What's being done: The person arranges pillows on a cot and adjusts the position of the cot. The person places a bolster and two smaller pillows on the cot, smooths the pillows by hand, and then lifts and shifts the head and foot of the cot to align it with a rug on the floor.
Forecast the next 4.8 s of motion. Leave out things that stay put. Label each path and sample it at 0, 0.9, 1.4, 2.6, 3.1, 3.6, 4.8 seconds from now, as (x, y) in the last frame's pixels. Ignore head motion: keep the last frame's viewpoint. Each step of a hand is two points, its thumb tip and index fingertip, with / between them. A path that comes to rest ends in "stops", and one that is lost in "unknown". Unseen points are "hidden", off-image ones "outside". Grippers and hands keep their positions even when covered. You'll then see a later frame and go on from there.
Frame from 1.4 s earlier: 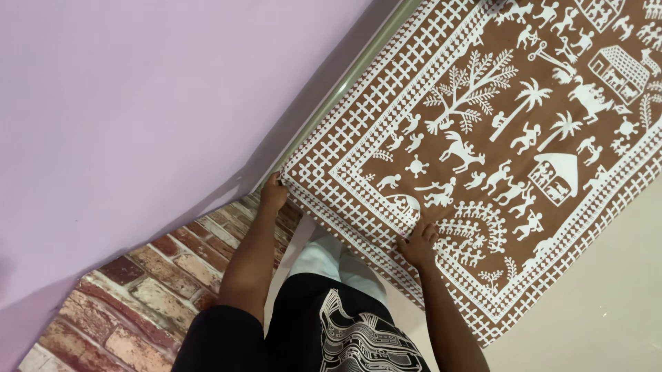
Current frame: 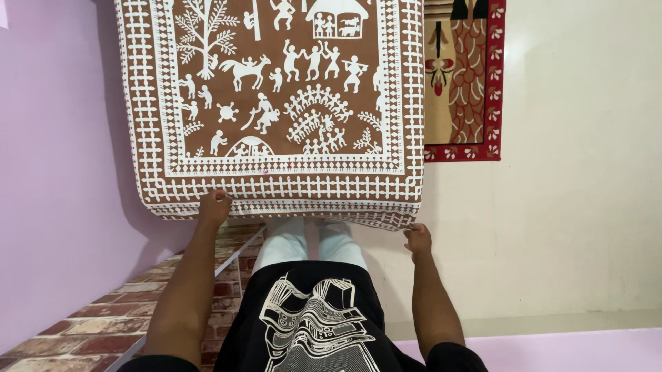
cot with brown and white patterned sheet: (277, 72) (265, 14) (257, 11) (264, 6) (262, 11) (262, 16) (262, 6)
left hand: (231, 196)/(225, 192) (216, 196)/(215, 194) (158, 185)/(140, 183) (159, 195)/(152, 191) (175, 191)/(154, 177) (247, 206)/(246, 197) (163, 193)/(145, 190)
right hand: (405, 230)/(408, 224) (418, 201)/(419, 197) (387, 178)/(408, 184) (388, 179)/(401, 192) (391, 191)/(412, 190) (394, 192)/(413, 174) (398, 176)/(410, 183)

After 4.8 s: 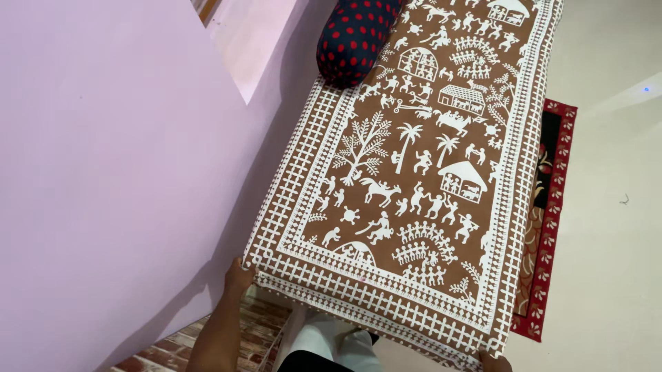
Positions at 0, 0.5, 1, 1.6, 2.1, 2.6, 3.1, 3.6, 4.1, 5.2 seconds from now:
left hand: (259, 263)/(244, 254) (257, 270)/(240, 258) (251, 268)/(242, 263) (250, 272)/(244, 262) (254, 269)/(246, 261) (263, 276)/(255, 239) (279, 277)/(276, 248) (304, 313)/(298, 300) (318, 346)/(315, 347) (470, 342)/(465, 326)
right hand: (476, 335)/(483, 346) (477, 348)/(499, 358) (484, 352)/(493, 358) (483, 342)/(489, 355) (477, 348)/(487, 362) (474, 352)/(498, 345) (470, 352)/(498, 336) (488, 357)/(502, 356) outside outside/(507, 351)

